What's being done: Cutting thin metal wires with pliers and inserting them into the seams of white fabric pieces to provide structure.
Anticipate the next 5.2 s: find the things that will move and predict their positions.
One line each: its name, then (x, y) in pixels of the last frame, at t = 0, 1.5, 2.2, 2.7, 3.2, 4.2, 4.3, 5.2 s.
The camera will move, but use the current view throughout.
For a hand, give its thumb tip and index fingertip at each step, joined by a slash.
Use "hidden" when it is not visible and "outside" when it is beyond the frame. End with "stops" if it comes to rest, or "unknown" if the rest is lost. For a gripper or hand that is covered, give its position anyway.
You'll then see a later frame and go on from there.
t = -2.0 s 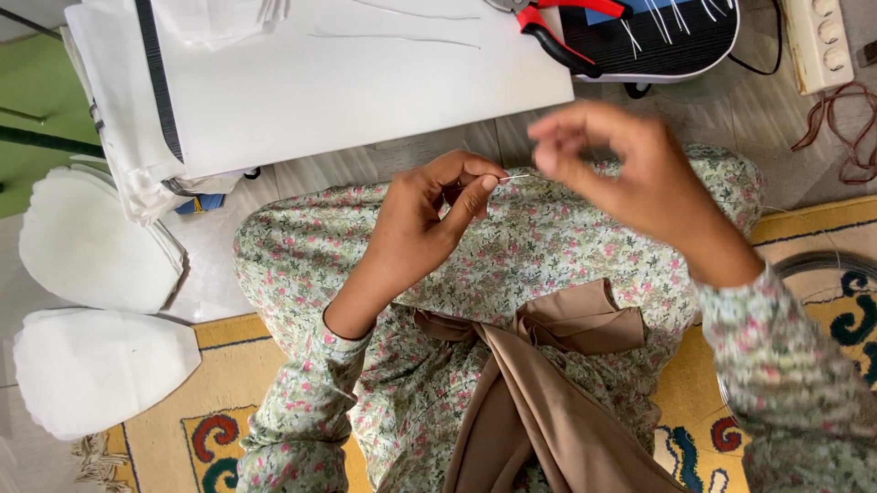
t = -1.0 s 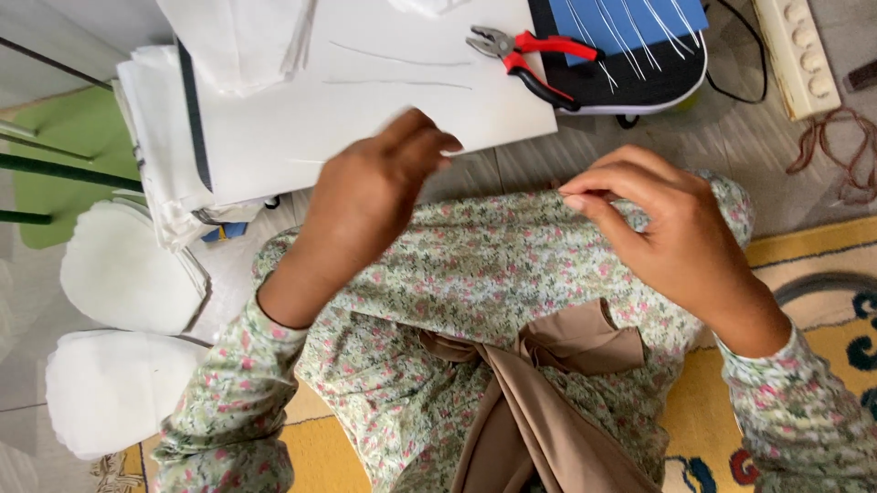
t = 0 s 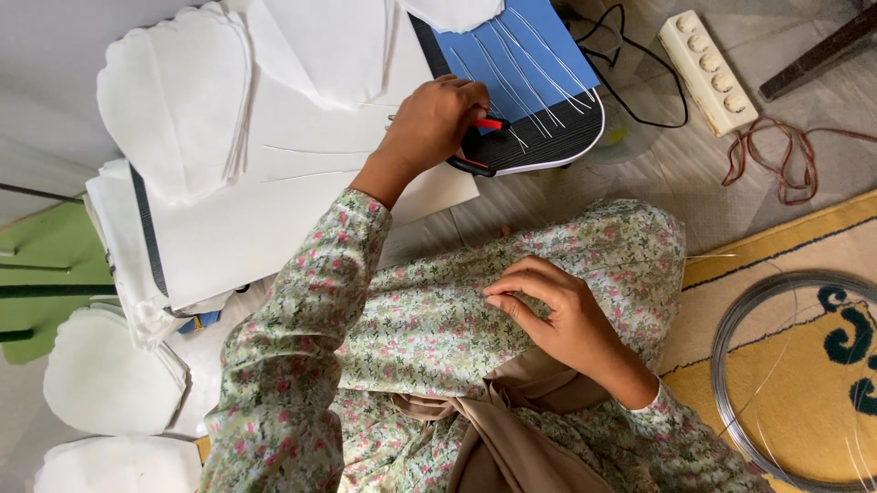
red and black pliers: (473, 141) (432, 162) (433, 165) (435, 173) (432, 170) (426, 152) stops
short thin wire piece: (491, 116) (481, 90) (487, 109) (489, 104) (474, 99) (477, 114) stops
short thin wire piece: (322, 151) (322, 151) (322, 151) (322, 151) (322, 151) (332, 159) (333, 156) (467, 107)
long thin metal wire: (485, 294) (509, 292) (505, 294) (506, 295) (504, 298) (481, 314) (481, 315) (501, 309)
left hand: (478, 107)/(477, 114) (518, 89)/(532, 96) (507, 95)/(517, 103) (497, 127)/(516, 145) (507, 136)/(516, 147) (303, 156)/(316, 157) (299, 155)/(317, 155) (460, 94)/(472, 100)
right hand: (497, 298)/(489, 295) (517, 295)/(513, 291) (516, 296)/(511, 293) (516, 300)/(509, 294) (512, 303)/(506, 294) (490, 318)/(483, 312) (490, 321)/(483, 315) (513, 313)/(504, 307)

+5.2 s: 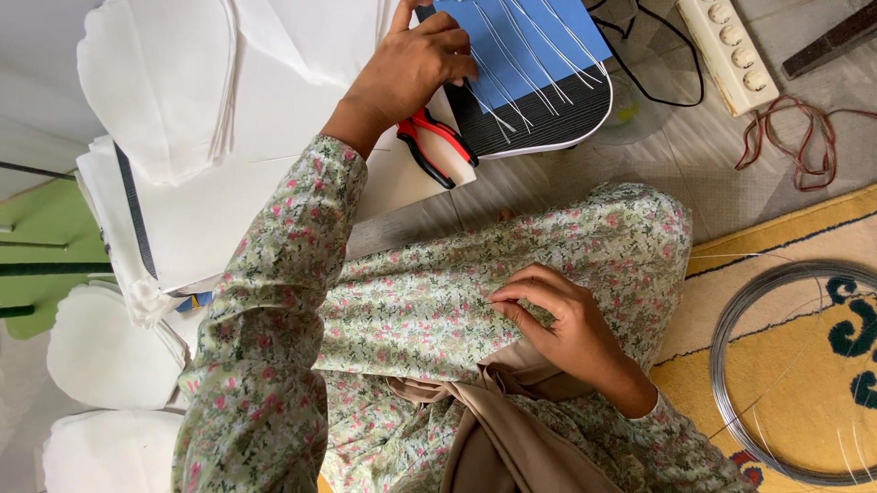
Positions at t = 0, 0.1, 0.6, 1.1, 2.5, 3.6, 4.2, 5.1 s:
short thin wire piece: (463, 82) (463, 75) (462, 80) (468, 87) (475, 88) (447, 105) stops
short thin wire piece: (290, 156) (290, 156) (290, 156) (290, 156) (290, 156) (336, 158) (460, 259) (464, 250)
long thin metal wire: (491, 301) (490, 302) (487, 304) (488, 305) (485, 308) (500, 239) (490, 193) (487, 215)
left hand: (456, 68)/(469, 75) (443, 55)/(471, 63) (430, 88)/(455, 82) (438, 90)/(462, 81) (446, 96)/(469, 81) (356, 141)/(353, 144) (484, 185)/(491, 165) (477, 187)/(484, 169)
right hand: (503, 305)/(494, 298) (503, 307)/(493, 300) (497, 310)/(490, 303) (498, 310)/(492, 303) (493, 313)/(486, 306) (505, 251)/(505, 238) (482, 190)/(499, 173) (491, 216)/(514, 196)

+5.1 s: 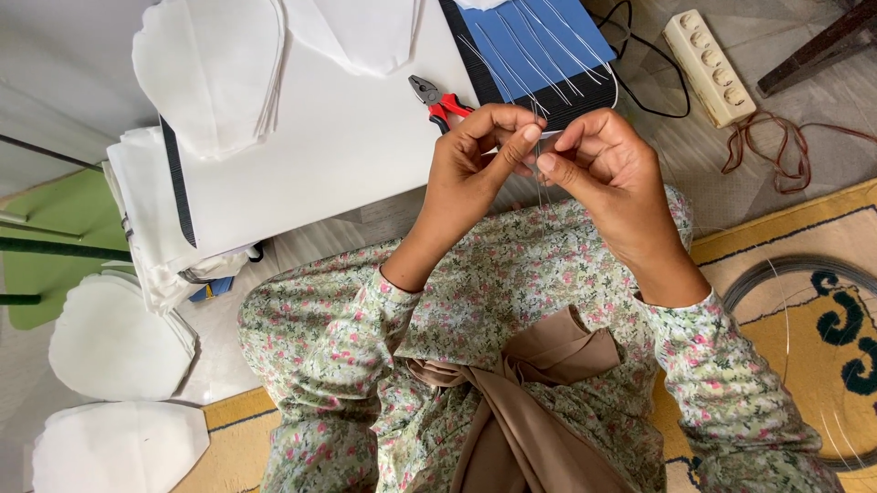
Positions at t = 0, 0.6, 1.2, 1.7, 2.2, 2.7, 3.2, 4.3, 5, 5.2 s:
short thin wire piece: (537, 164) (552, 113) (549, 59) (468, 50) (378, 40) (278, 28) (227, 88) (304, 146) (319, 152) (318, 152)
long thin metal wire: (540, 159) (554, 130) (550, 66) (666, 68) (515, 61) (329, 52) (291, 110) (390, 148) (409, 151) (417, 154)
left hand: (535, 130)/(539, 117) (544, 89)/(544, 83) (544, 23)/(555, 23) unknown
right hand: (542, 160)/(562, 143) (551, 145)/(545, 134) (547, 78)/(545, 84) (629, 93)/(595, 78) outside (330, 60)/(311, 77) (302, 119)/(299, 142) (399, 147)/(395, 167) (430, 183)/(421, 151) (431, 170)/(428, 155)

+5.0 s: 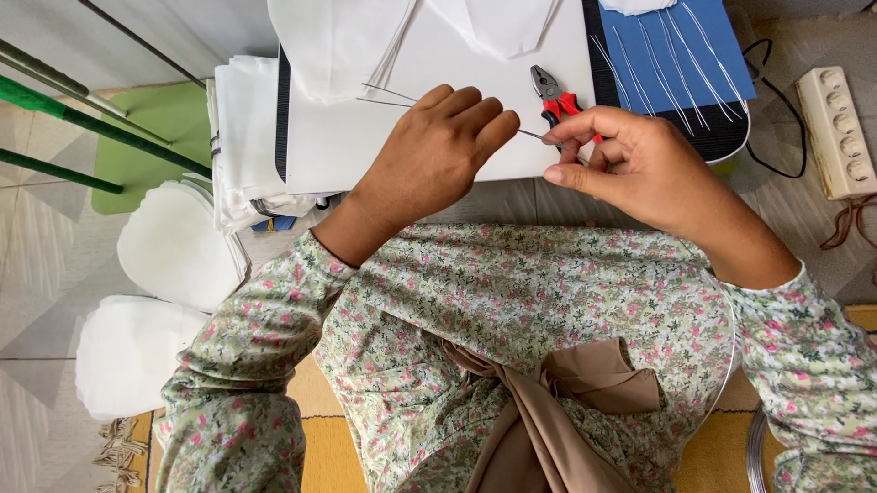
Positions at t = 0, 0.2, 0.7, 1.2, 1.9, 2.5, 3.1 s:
short thin wire piece: (459, 116) (458, 116) (452, 118) (451, 121) (448, 151) (424, 188) (383, 196)
long thin metal wire: (541, 137) (552, 142) (545, 143) (542, 144) (537, 150) (551, 209) (561, 224)
left hand: (484, 127)/(496, 132) (478, 125)/(491, 132) (473, 128)/(487, 134) (469, 131)/(486, 135) (486, 155)/(502, 147) (473, 194)/(492, 197) (435, 209)/(459, 204)
right hand: (553, 175)/(550, 140) (561, 161)/(561, 146) (560, 151)/(552, 142) (558, 152)/(549, 143) (545, 155)/(545, 154) (581, 216)/(557, 213) (589, 241)/(563, 237)

